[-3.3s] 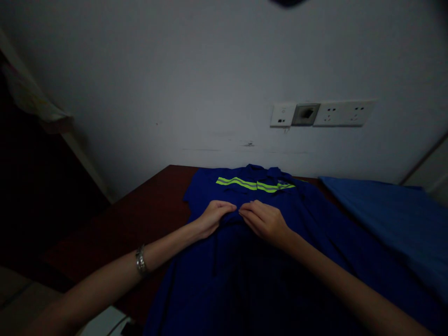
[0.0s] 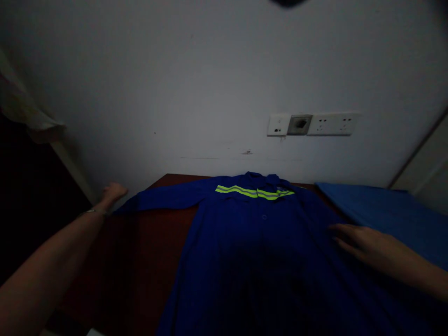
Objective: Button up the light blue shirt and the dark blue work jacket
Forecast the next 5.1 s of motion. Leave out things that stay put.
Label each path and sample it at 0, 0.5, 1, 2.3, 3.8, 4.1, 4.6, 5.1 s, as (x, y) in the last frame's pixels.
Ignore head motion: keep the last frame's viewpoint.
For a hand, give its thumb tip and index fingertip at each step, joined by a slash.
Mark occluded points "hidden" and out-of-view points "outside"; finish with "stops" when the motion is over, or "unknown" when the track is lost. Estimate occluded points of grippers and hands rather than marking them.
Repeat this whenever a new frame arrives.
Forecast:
dark blue work jacket: hidden hidden (273, 247) (266, 235) (306, 229) (301, 226) (289, 216) (293, 204)

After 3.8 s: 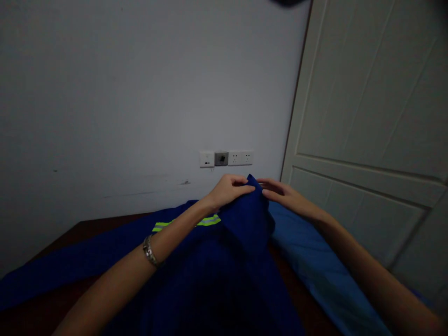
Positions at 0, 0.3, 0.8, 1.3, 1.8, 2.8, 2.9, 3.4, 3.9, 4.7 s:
dark blue work jacket: (208, 266) (205, 265) (203, 254) (202, 245) (204, 244) (203, 244) (204, 245) (205, 245) (207, 244) (205, 251)
left hand: (255, 188)/(255, 191) (240, 184)/(243, 177) (228, 205)/(229, 204) (227, 212)/(229, 212) (227, 209)/(230, 208) (224, 201)/(221, 199) (225, 202)/(223, 200) (227, 203)/(225, 199) (225, 201)/(227, 201) (227, 205)/(227, 203)
right hand: (261, 193)/(253, 183) (246, 191)/(242, 181) (243, 196)/(250, 174) (234, 215)/(224, 204) (237, 212)/(229, 202) (239, 207)/(229, 203) (238, 207)/(229, 204) (236, 206)/(231, 205) (235, 207)/(232, 206) (230, 202)/(227, 203)

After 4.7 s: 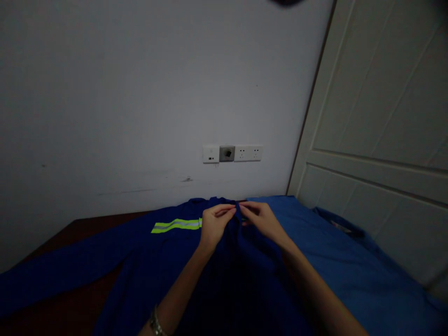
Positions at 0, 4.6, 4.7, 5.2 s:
dark blue work jacket: (210, 267) (200, 296) stops
right hand: (240, 206)/(236, 206) outside outside (259, 237)/(260, 229)

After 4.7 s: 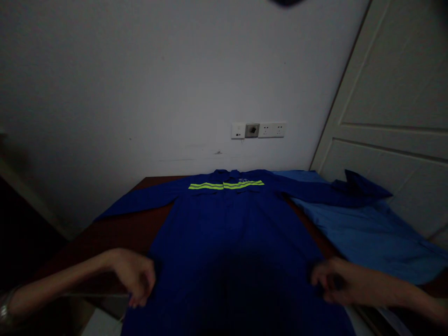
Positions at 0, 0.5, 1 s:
left hand: (141, 307)/(139, 307) (179, 194)/(176, 192) (185, 192)/(184, 187)
right hand: (331, 294)/(315, 285) (274, 190)/(276, 186) (261, 191)/(262, 186)

